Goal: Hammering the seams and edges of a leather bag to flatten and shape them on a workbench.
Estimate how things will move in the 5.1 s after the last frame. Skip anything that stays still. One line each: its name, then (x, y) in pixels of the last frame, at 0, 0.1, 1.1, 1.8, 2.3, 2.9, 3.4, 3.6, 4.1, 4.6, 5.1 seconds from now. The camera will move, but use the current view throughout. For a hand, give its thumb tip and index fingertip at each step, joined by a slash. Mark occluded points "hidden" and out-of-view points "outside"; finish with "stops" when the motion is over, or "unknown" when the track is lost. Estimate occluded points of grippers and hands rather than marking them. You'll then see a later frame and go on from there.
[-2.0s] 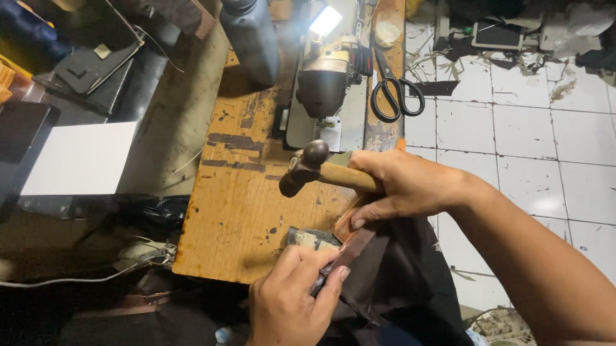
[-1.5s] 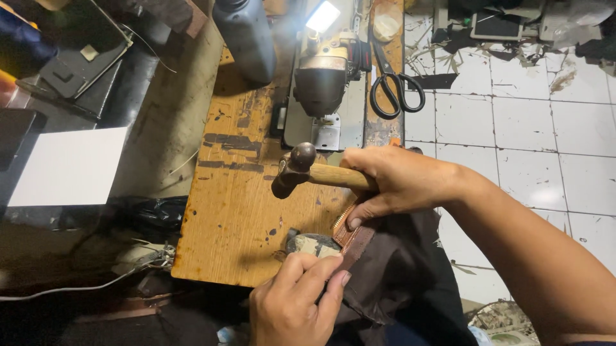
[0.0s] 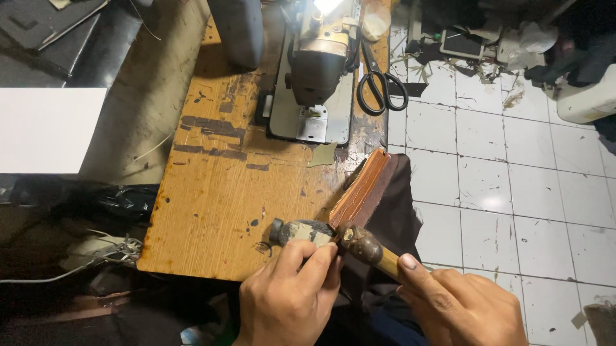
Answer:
ball-peen hammer with wooden handle: (379, 257) (381, 265) (374, 260) (375, 265) (373, 265) (369, 270) (373, 265) (411, 213) (411, 156) (381, 159) (385, 256)
dark brown leather bag: (377, 226) (378, 224) (377, 229) (375, 229) (377, 226) (378, 232) (380, 229) (368, 246) (364, 251) (364, 257) (382, 222)
left hand: (336, 249)/(333, 247) (343, 252)/(335, 246) (334, 260)/(329, 252) (333, 259)/(329, 254) (329, 268)/(323, 255) (333, 264)/(324, 258) (332, 262)/(326, 253) (329, 265)/(326, 255) (336, 262)/(328, 249) (341, 258)/(332, 248) (342, 255)/(329, 245)
right hand: (405, 285)/(407, 257) (402, 286)/(406, 264) (401, 283)/(400, 260) (397, 289)/(398, 266) (397, 288)/(395, 264) (390, 294)/(391, 266) (391, 295)/(396, 259) (386, 253)/(408, 252) (361, 201)/(388, 196) (357, 200)/(375, 197) (405, 298)/(413, 256)

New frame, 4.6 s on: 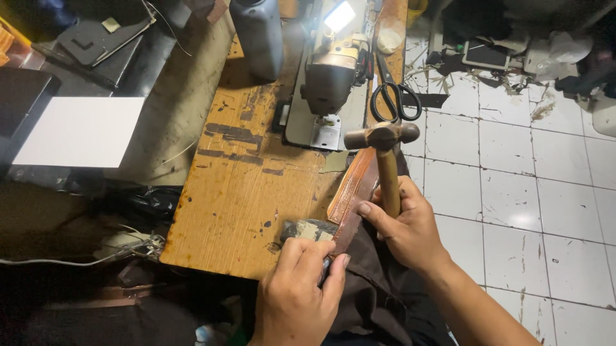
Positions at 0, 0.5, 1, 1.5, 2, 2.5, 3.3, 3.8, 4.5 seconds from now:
ball-peen hammer with wooden handle: (387, 166) (386, 258) (384, 249) (383, 249) (375, 254) (374, 262) (370, 261) (364, 260) (363, 263)
dark brown leather bag: (366, 258) (382, 223) (379, 222) (376, 219) (372, 223) stops
left hand: (343, 257)/(335, 247) (343, 253)/(332, 243) (335, 261)/(321, 248) (333, 260)/(326, 249) (333, 256)/(324, 250) (335, 260)/(326, 249) (332, 262)/(324, 256) (327, 265)/(324, 254) (325, 266)/(322, 253)
right hand: (362, 204)/(380, 202) (405, 300)/(412, 258) (404, 284)/(406, 251) (405, 279)/(407, 250) (394, 285)/(399, 253) (402, 289)/(399, 258) (395, 291)/(394, 259) (391, 288)/(388, 257) (393, 294)/(387, 259)

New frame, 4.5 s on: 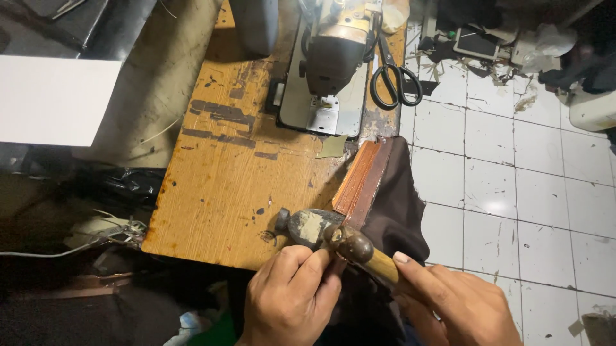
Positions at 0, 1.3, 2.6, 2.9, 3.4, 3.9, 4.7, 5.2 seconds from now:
ball-peen hammer with wooden handle: (373, 259) (383, 253) (378, 263) (380, 268) (383, 273) (379, 275) (389, 262) (382, 259)
dark brown leather bag: (383, 219) (387, 219) (374, 228) (370, 230) (370, 236) (367, 239) (380, 230) (378, 230)
left hand: (331, 261)/(330, 247) (344, 258)/(335, 245) (336, 261)/(330, 250) (334, 264)/(329, 249) (333, 268)/(325, 259) (332, 269)/(325, 260) (343, 258)/(335, 249) (337, 268)/(330, 257)
right hand: (404, 291)/(401, 255) (401, 281)/(406, 252) (403, 293)/(406, 266) (401, 296)/(406, 271) (397, 296)/(407, 274) (390, 299)/(399, 276) (396, 291)/(413, 260) (395, 288)/(404, 258)

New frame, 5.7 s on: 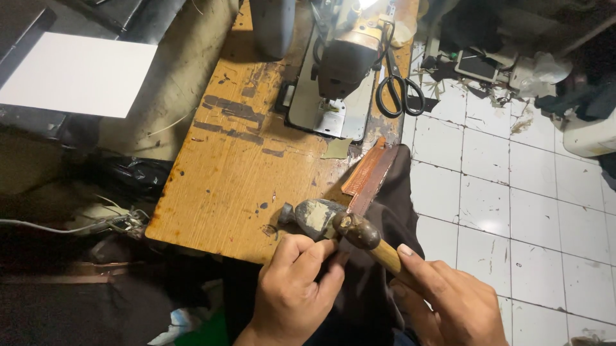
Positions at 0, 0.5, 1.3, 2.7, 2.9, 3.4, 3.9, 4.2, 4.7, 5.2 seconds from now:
ball-peen hammer with wooden handle: (380, 249) (385, 254) (400, 197) (397, 241) (396, 241) (389, 238) (385, 236) (384, 235) (396, 238) (393, 233)
dark brown leather bag: (381, 221) (381, 221) (359, 258) (365, 264) (369, 260) (368, 255) (366, 255) (367, 255) (372, 256) (374, 256)
left hand: (334, 257)/(332, 243) (341, 254)/(333, 243) (338, 293)/(319, 302) (332, 245)/(330, 233) (333, 244)/(341, 228) (325, 243)/(339, 231) (327, 246)/(338, 231) (330, 247)/(337, 233) (332, 238)/(347, 226) (330, 246)/(339, 230)
right hand: (396, 283)/(405, 249) (391, 289)/(406, 250) (375, 234)/(385, 223) (412, 282)/(421, 246) (409, 274)/(421, 244) (408, 278)/(416, 243) (409, 276)/(412, 240) (409, 278)/(414, 241) (416, 280)/(423, 244) (417, 277)/(423, 239)

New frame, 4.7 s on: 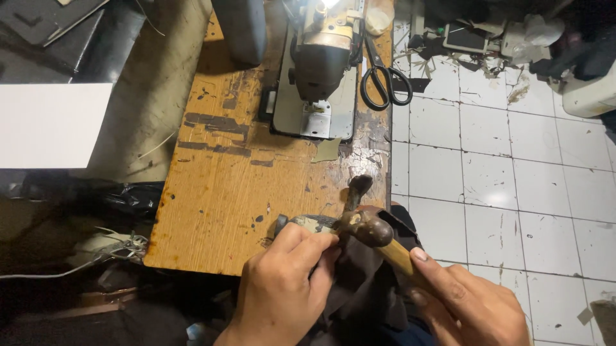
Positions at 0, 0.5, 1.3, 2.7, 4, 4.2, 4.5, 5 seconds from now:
left hand: (324, 254)/(337, 240) (323, 262)/(330, 245) (320, 265)/(322, 251) (333, 269)/(323, 244) (336, 262)/(329, 240) (332, 264)/(326, 251) (330, 261)/(328, 249) (333, 261)/(325, 246)
right hand: (415, 289)/(418, 252) (415, 285)/(417, 246) (405, 289)/(407, 253) (408, 277)/(407, 249) (405, 284)/(409, 252) (404, 283)/(409, 251) (410, 285)/(412, 249) (402, 290)/(412, 246)

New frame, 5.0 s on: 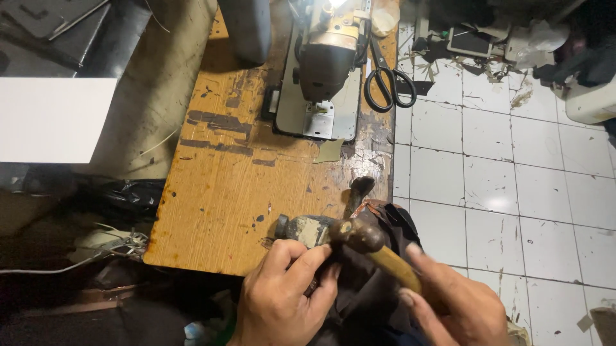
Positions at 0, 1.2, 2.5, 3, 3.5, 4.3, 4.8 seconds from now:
ball-peen hammer with wooden handle: (380, 255) (407, 156) (376, 249) (377, 252) (374, 261) (380, 246) (376, 245)
dark brown leather bag: (368, 269) (361, 252) (365, 255) (364, 258) (367, 259) (365, 248) (368, 253)
right hand: (403, 294)/(414, 249) (382, 199)/(401, 197) (400, 276)/(402, 244) (398, 281)/(400, 250) (397, 288)/(399, 257) (400, 275)/(403, 243) (403, 276)/(403, 247)

